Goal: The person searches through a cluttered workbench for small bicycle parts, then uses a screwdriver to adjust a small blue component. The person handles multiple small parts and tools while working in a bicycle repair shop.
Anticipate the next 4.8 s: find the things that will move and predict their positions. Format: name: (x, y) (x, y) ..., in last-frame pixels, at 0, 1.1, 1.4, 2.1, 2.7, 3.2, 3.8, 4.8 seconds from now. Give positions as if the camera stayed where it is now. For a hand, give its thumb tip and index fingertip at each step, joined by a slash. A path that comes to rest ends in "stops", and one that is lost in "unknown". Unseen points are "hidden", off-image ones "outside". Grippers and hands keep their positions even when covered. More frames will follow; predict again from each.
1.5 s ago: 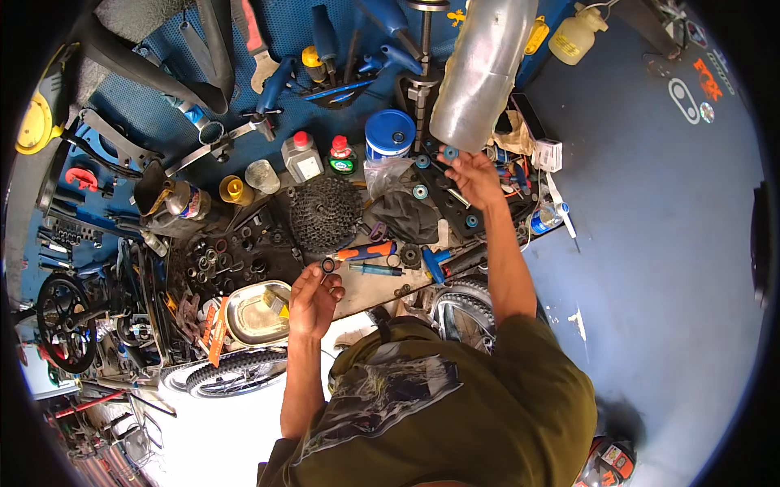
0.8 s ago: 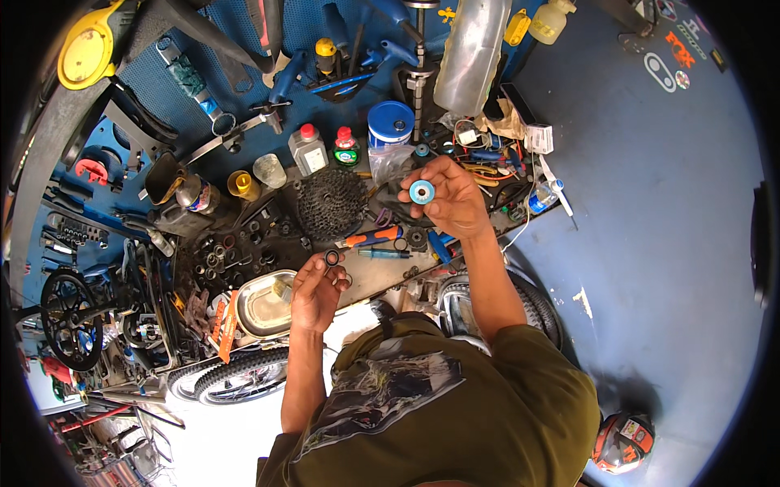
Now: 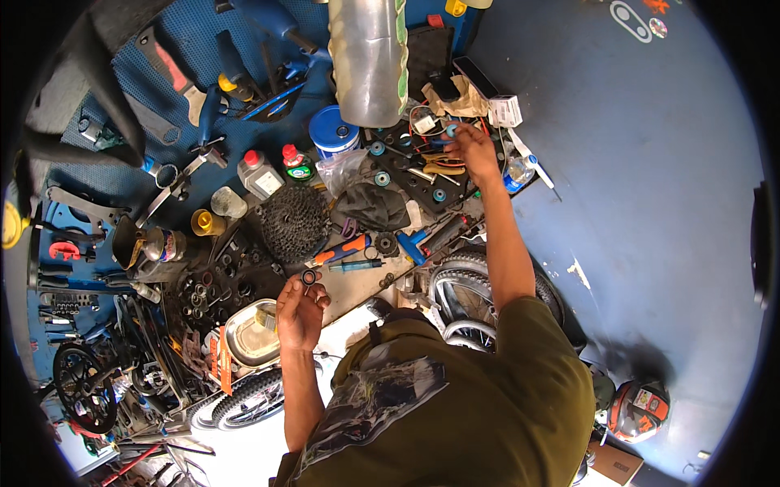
small black ring bearing: (308, 278) (327, 256) (338, 247) (325, 254) stops
yellow-handled tool: (444, 166) (439, 161) (439, 165) (437, 118) (447, 122) stops
left hand: (295, 284)/(307, 280) (314, 262)/(323, 256) (324, 254)/(333, 249) (312, 261)/(321, 257) (314, 262)/(323, 258) (315, 264)/(325, 254) (313, 267)/(321, 260) (312, 268)/(320, 263)
right hand: (457, 130)/(448, 126) (439, 164)/(446, 147) (447, 181)/(443, 151) (438, 125)/(447, 109) (431, 151)/(434, 145) (422, 134)/(431, 127) (412, 164)/(422, 161) (421, 166)/(421, 160)

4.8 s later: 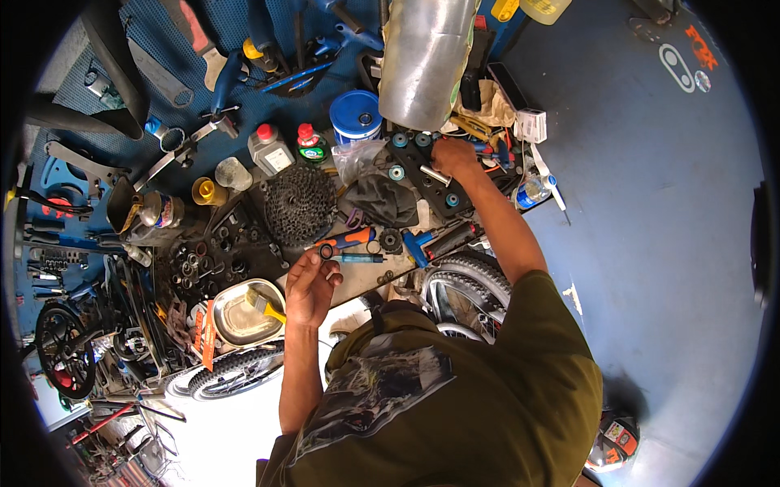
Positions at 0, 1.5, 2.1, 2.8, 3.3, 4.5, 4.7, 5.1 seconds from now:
small black ring bearing: (325, 251) (319, 257) (319, 249) (300, 259) (300, 262) (332, 269) (329, 290) (333, 293)
round blue bearing drift: hidden hidden (386, 187) (295, 265) (294, 266) (477, 186) stops
left hand: (312, 258)/(321, 254) (306, 263)/(316, 259) (305, 257)/(316, 254) (295, 269)/(296, 245) (288, 269)/(300, 246) (320, 273)/(333, 255) (318, 293)/(330, 276) (323, 297)/(334, 281)
right hand: (436, 167)/(437, 160) (415, 157)/(419, 142) (391, 196)/(385, 175) (314, 276)/(304, 248) (306, 278)/(295, 254) (472, 192)/(480, 179) (480, 188)/(486, 173) (462, 178)/(466, 169)

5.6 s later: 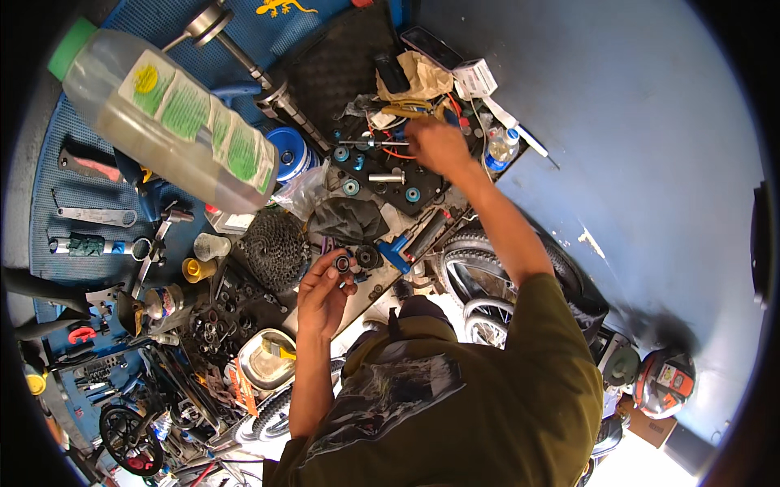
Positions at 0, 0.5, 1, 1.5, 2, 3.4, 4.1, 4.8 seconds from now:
small black ring bearing: (342, 263) (335, 251) (342, 254) (336, 255) (331, 257) (321, 256) stops
round blue bearing drift: (412, 195) (412, 195) (412, 195) (415, 189) (420, 178) stops
silver metal cylinder: (386, 178) (372, 121) (354, 125) stops
threaded steel rod: (380, 144) (369, 144) (376, 144) (411, 150) stops
blue-handled hex wrench: (454, 121) (454, 121) (454, 121) (454, 121) (454, 121) hidden (444, 108) (455, 78)
left hand: (331, 271)/(340, 252) (326, 258)/(333, 240) (332, 260)/(338, 242) (326, 262)/(334, 244) (320, 264)/(328, 246) (312, 263)/(320, 245) (311, 263)/(319, 244) (305, 266)/(314, 248)
right hand: (418, 147)/(415, 137) (387, 130)/(381, 121) (404, 141)/(396, 132) (417, 199)/(414, 182) (362, 189)/(354, 187) (445, 126)/(444, 91) (463, 133)/(446, 110) (452, 83)/(458, 69)

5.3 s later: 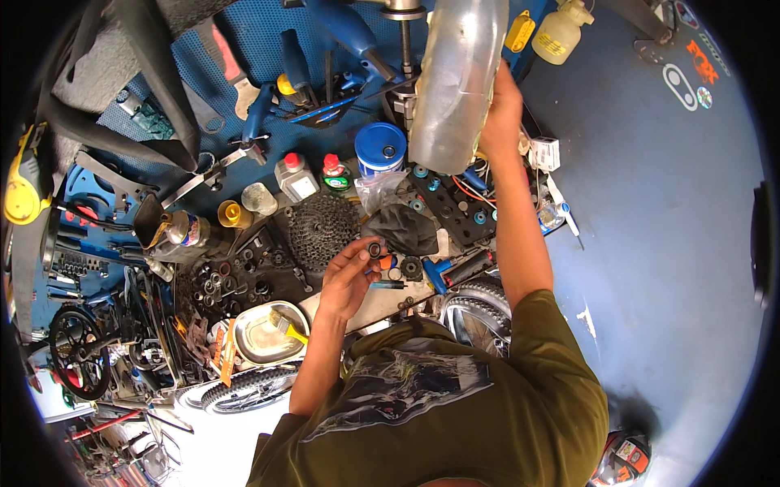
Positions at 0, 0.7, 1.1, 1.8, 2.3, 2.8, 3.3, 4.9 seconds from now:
small black ring bearing: (374, 250) (360, 252) (382, 244) (380, 247) (366, 253) (343, 263) (355, 255) (386, 247)
blue-handled hex wrench: (505, 108) (389, 25) hidden hidden hidden hidden hidden hidden
blue-handled hex wrench: (474, 179) hidden hidden (503, 141) hidden hidden hidden hidden
left hand: (364, 253)/(374, 239) (349, 256)/(358, 241) (372, 247)/(382, 234) (371, 250)/(382, 237) (356, 258)/(365, 242) (332, 269)/(341, 252) (345, 261)/(354, 245) (376, 249)/(385, 237)
right hand: (466, 67)/(470, 55) (399, 26)/(398, 3) (353, 109)/(356, 51) (497, 144)/(503, 133) (439, 48)/(424, 48) (382, 63)/(385, 49) (451, 155)/(452, 151) (512, 183)/(517, 176)

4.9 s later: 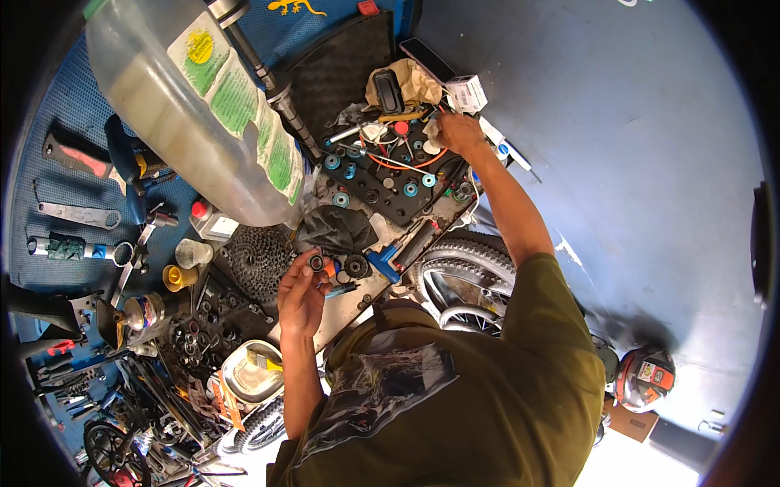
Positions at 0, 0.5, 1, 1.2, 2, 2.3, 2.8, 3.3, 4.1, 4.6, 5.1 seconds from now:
small white box: hidden hidden hidden hidden hidden hidden hidden hidden (432, 124) (447, 102) (392, 76)
right hand: (441, 136)/(444, 127) (430, 148)/(419, 142) (425, 152)/(421, 141) (426, 154)/(420, 147) (431, 150)/(423, 127) (429, 127)/(432, 116) (433, 151)/(434, 134) (434, 86)/(435, 75) (429, 143)/(445, 132) (446, 100)/(450, 90) (411, 72)/(406, 65)

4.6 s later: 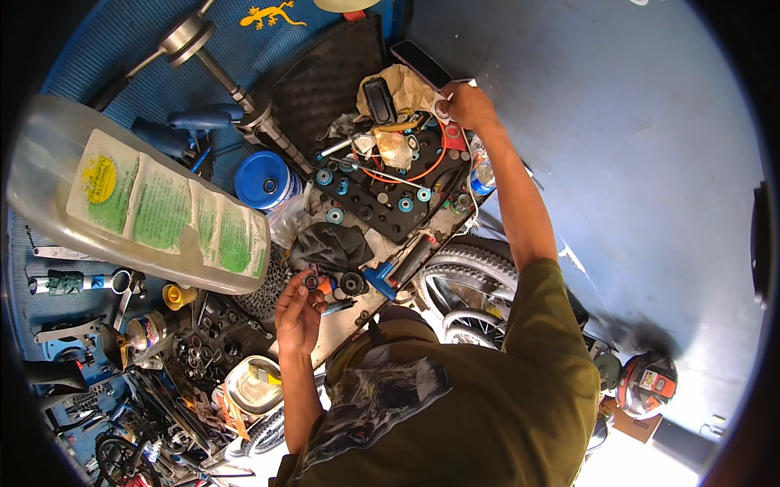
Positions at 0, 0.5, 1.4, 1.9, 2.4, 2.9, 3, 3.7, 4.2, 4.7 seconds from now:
small black ring bearing: (311, 281) (311, 282) (302, 296) (295, 301) (297, 303) (298, 298) (296, 302) (293, 300) (286, 304) (288, 298)
small white box: (442, 107) (382, 85) hidden hidden hidden hidden hidden (315, 129) stops
crumpled brown paper: (406, 90) (406, 90) (383, 92) (376, 85) (399, 83) stops
small black case: (379, 101) (379, 101) (390, 78) (382, 67) (382, 85) (382, 85) (382, 85) (382, 85) hidden hidden
small crumpled plastic bag: (394, 149) (394, 149) (394, 149) (394, 149) (368, 132) (370, 118) (373, 115) (397, 176) stops
left hand: (302, 289)/(307, 271) (302, 289)/(307, 270) (293, 303)/(298, 285) (285, 309)/(291, 290) (288, 312)/(292, 292) (288, 307)/(293, 288) (287, 310)/(293, 291) (284, 309)/(288, 289) stops
right hand: (442, 106)/(445, 94) (402, 79)/(397, 71) (401, 110)/(402, 89) (391, 93)/(381, 76) (372, 127)/(374, 116) (377, 122)/(380, 117) (388, 116)/(395, 110) (385, 155)/(392, 152) (387, 108)/(381, 98) (376, 136)/(379, 127)

